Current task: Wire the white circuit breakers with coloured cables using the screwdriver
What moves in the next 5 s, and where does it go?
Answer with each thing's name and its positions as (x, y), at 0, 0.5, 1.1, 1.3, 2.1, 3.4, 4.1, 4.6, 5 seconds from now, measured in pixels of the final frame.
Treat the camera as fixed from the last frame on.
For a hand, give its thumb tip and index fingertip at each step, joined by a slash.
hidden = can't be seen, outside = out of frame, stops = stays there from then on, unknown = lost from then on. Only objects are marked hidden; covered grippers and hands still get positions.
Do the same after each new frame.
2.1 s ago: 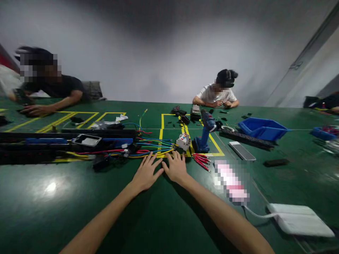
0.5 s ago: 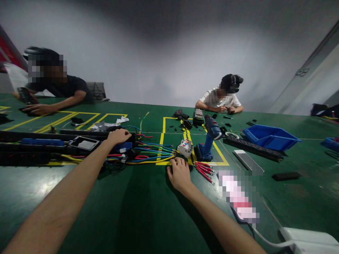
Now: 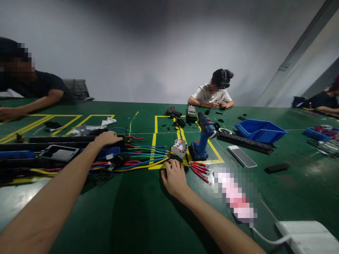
long black socket strip with coloured wires: (74, 140) (76, 138) (76, 136) (75, 136) (73, 125) outside outside outside outside
left hand: (125, 137)/(117, 138) (122, 139)/(119, 137) (114, 140)/(115, 130) (112, 139)/(115, 131) (107, 127)/(111, 116) (40, 243)/(62, 214) (57, 246)/(59, 222) (50, 226)/(51, 202) (66, 208)/(68, 191)
right hand: (163, 170)/(164, 166) (163, 169)/(164, 165) (163, 169)/(163, 164) (163, 168)/(163, 164) (162, 169)/(163, 163) (162, 171)/(163, 166) (89, 206)/(81, 205) (79, 190)/(76, 185) (92, 190)/(86, 176)

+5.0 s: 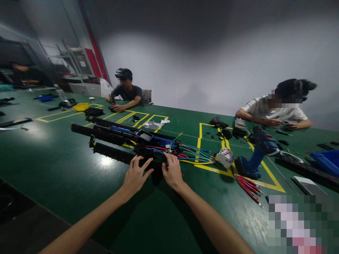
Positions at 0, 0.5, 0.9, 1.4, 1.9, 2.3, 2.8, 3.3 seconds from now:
small black display module: (141, 149) hidden hidden hidden hidden (147, 150) (147, 153) (147, 152)
left hand: (150, 168)/(152, 158) (151, 164)/(151, 156) (146, 150)/(141, 140) (144, 150)/(136, 144) (140, 160)/(135, 154) (144, 162)/(142, 157) (142, 165)/(143, 158) (141, 165)/(145, 155)
right hand: (165, 163)/(163, 153) (178, 170)/(174, 167) (176, 168)/(176, 166) (175, 162)/(174, 159) (156, 150)/(149, 150) (150, 149)/(143, 148) (152, 152)/(145, 152) (151, 149)/(145, 147)

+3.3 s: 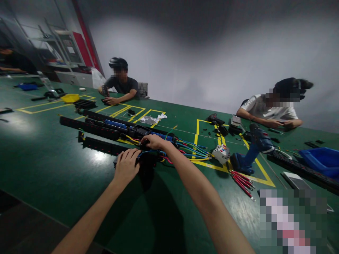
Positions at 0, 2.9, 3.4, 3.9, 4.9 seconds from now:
small black display module: (144, 148) (126, 157) stops
right hand: (148, 145)/(142, 143) (216, 253)/outside unknown

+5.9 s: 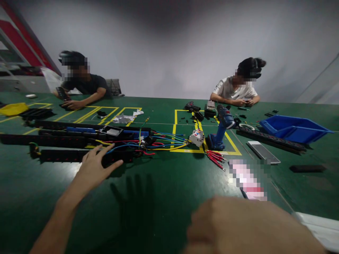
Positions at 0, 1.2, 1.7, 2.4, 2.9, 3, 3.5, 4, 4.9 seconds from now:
white circuit breaker: (195, 140) (195, 140) (195, 140) (194, 139) (191, 139) (181, 142) (162, 151) stops
left hand: (119, 164)/(112, 149) (115, 151)/(95, 143) (128, 155)/(118, 145) (152, 155)/(153, 152) (152, 155)/(154, 152) (152, 155)/(154, 153) (152, 154)/(155, 152) (151, 154)/(154, 151) (153, 154)/(155, 149)

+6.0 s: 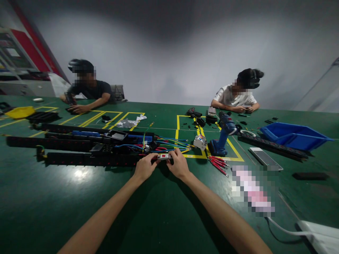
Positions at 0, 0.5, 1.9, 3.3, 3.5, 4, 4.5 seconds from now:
blue cordless screwdriver: (224, 135) (224, 135) (224, 135) (224, 133) (224, 134) (227, 129) (276, 121)

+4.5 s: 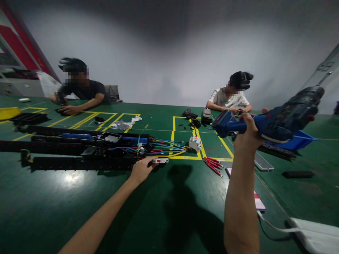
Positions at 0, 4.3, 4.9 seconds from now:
blue cordless screwdriver: (265, 123) (133, 208) (133, 208)
right hand: (246, 114)/(254, 115) (115, 229)/(121, 210) (114, 228)/(122, 212)

